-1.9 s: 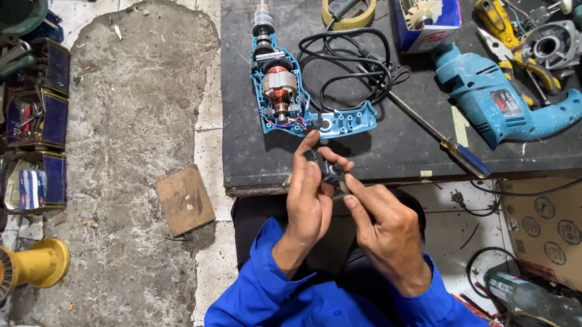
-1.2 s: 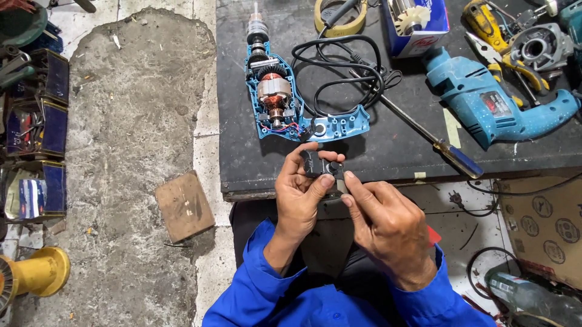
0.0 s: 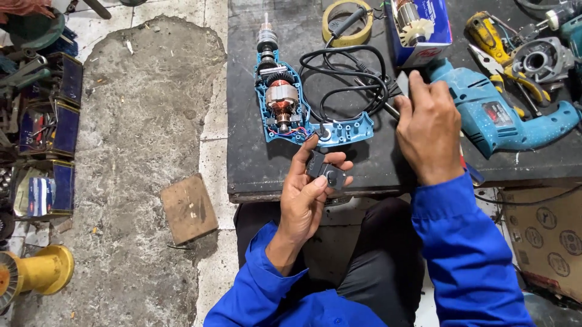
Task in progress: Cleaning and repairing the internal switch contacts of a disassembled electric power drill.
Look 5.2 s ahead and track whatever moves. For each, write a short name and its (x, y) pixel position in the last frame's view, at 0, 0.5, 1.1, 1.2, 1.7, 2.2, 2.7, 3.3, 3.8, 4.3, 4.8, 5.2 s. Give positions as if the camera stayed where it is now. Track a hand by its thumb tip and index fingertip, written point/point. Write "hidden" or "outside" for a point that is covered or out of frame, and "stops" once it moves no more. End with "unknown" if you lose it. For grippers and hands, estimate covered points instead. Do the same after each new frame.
red utility knife: (435, 127) (398, 116) stops
long blue-handled screwdriver: (389, 108) (431, 144) (463, 149) (479, 153) (541, 169) (554, 172) (509, 204) (482, 208) (482, 196) (470, 186) (469, 176) (475, 167)
left hand: (325, 178)/(314, 138) (320, 176)/(315, 136) (316, 163)/(313, 132) (318, 162)/(313, 132) (317, 165)/(313, 135) (308, 153)/(331, 134) (310, 150)/(337, 130) (315, 151)/(341, 132) (323, 152)/(346, 132) (315, 151)/(338, 132) stops
right hand: (399, 99)/(413, 72) (443, 172)/(457, 147) (498, 172)/(514, 161) (526, 172)/(542, 167) (578, 208)/(573, 174) (517, 149)/(499, 151) (470, 184)/(493, 193) (414, 193)/(432, 194) (404, 180)/(397, 184) (376, 176)/(393, 166) (384, 171)/(394, 146) (388, 169)/(382, 159)

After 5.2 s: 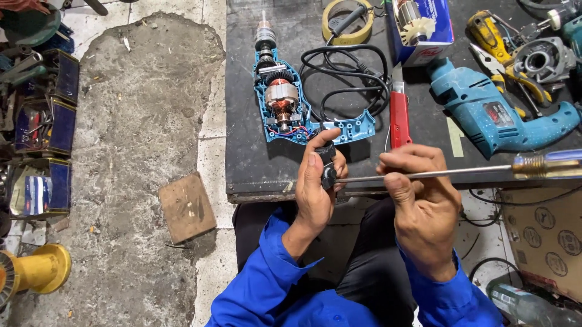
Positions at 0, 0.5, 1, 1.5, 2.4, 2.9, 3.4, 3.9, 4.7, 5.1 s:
right hand: (389, 171)/(383, 160) (382, 174)/(395, 148) (384, 170)/(387, 153) (382, 172)/(399, 136) (377, 167)/(388, 142) (378, 171)/(393, 137) (378, 171)/(394, 134) (378, 172)/(395, 136) (385, 175)/(397, 141) (387, 173)/(399, 139)

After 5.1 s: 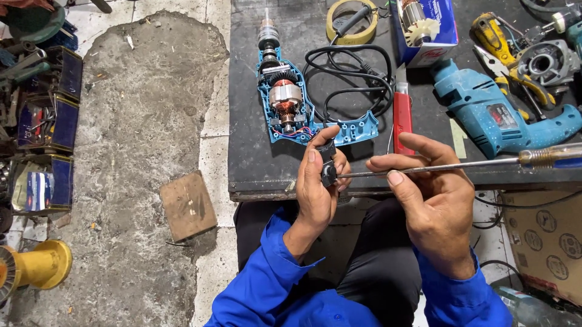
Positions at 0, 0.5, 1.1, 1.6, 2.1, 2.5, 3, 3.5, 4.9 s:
black drill trigger switch: (328, 163) (328, 164) (329, 168) (331, 165) (335, 166) (337, 166) stops
long blue-handled screwdriver: hidden hidden (451, 104) (438, 124) stops
left hand: (314, 150)/(338, 129) (313, 150)/(337, 129) (313, 154)/(336, 132) (316, 157)/(335, 130) (324, 160)/(339, 129) (328, 161)/(341, 128) (326, 161)/(339, 129) (324, 161)/(339, 128) (329, 162)/(343, 129)
right hand: (390, 173)/(402, 139) (429, 160)/(423, 141) (449, 136)/(457, 112) (413, 140)/(420, 128) (345, 176)/(347, 175) (349, 174)/(354, 180) (350, 175)/(356, 176) (352, 176)/(351, 175) (357, 178)/(354, 178)

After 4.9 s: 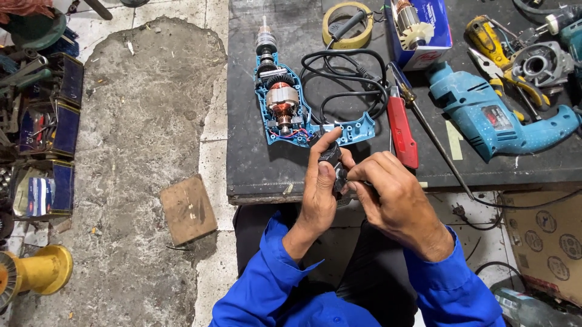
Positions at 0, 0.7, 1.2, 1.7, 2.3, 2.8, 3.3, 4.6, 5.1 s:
black drill trigger switch: (336, 169) (335, 169) (334, 169) (331, 175) (328, 175) (332, 170) (343, 165) (350, 162) (354, 163)
red utility knife: (402, 125) (402, 125) (402, 125) (402, 125) (402, 125) (402, 125) (402, 125) (435, 186) (411, 200)
long blue-handled screwdriver: (430, 132) (430, 132) (428, 130) (439, 113) (494, 174) (441, 112) (433, 125) (442, 131) (442, 131)
tiny metal screw: (349, 182) (363, 165) (371, 154) stops
left hand: (325, 164)/(339, 131) (323, 164)/(333, 132) (326, 162)/(334, 132) (321, 161)/(339, 147) (303, 157)/(342, 140) (312, 157)/(341, 136) (337, 160)/(343, 128) (333, 160)/(342, 128) (344, 163)/(349, 129)
right hand: (353, 180)/(351, 180) (378, 156)/(377, 155) (441, 153)/(442, 141) (462, 156)/(457, 140) (472, 171)/(462, 168) (454, 145)/(458, 128) (438, 137)/(443, 127) (429, 206)/(409, 170) (404, 210)/(396, 177)

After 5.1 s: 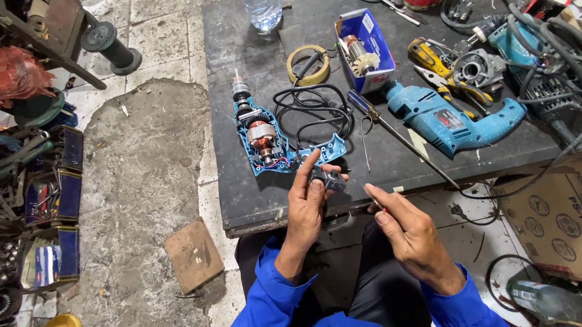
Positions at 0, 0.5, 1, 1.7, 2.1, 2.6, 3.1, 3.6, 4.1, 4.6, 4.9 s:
red utility knife: (378, 203) (355, 196) (353, 194) (355, 194) (355, 194) (356, 193) (360, 196) (395, 222) (398, 221) (406, 222) (410, 221)
left hand: (318, 181)/(319, 151) (324, 181)/(323, 151) (327, 182)/(316, 150) (333, 182)/(321, 148) (335, 183)/(321, 148) (343, 190)/(321, 148) (347, 192)/(331, 150) (341, 189)/(329, 156) (342, 191)/(322, 149) (341, 192)/(320, 148) (340, 191)/(317, 145)
right hand: (380, 214)/(368, 186) (360, 212)/(353, 181) (363, 206)/(346, 180) (365, 208)/(350, 179) (363, 209)/(350, 179) (362, 208)/(352, 181) (365, 208)/(355, 184) (357, 215)/(354, 185) (357, 215)/(354, 187) (357, 211)/(356, 186) (360, 209)/(357, 187)

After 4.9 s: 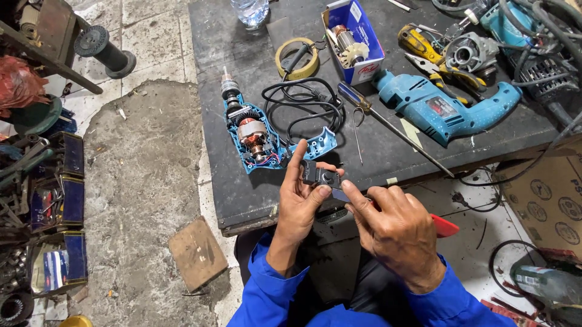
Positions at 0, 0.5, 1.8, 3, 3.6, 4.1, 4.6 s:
red utility knife: (400, 213) (354, 207) (371, 214) (362, 219) (359, 215) (361, 217) (374, 216)
left hand: (328, 186)/(304, 140) (299, 176)/(310, 145) (301, 165)/(325, 156) (298, 164)/(315, 155) (297, 168)/(312, 156) (295, 166)/(313, 156) (298, 166)/(318, 157)
right hand: (350, 203)/(346, 181) (356, 213)/(346, 187) (335, 214)/(321, 196) (331, 210)/(318, 189) (326, 202)/(324, 183) (332, 211)/(319, 194) (338, 210)/(321, 193)

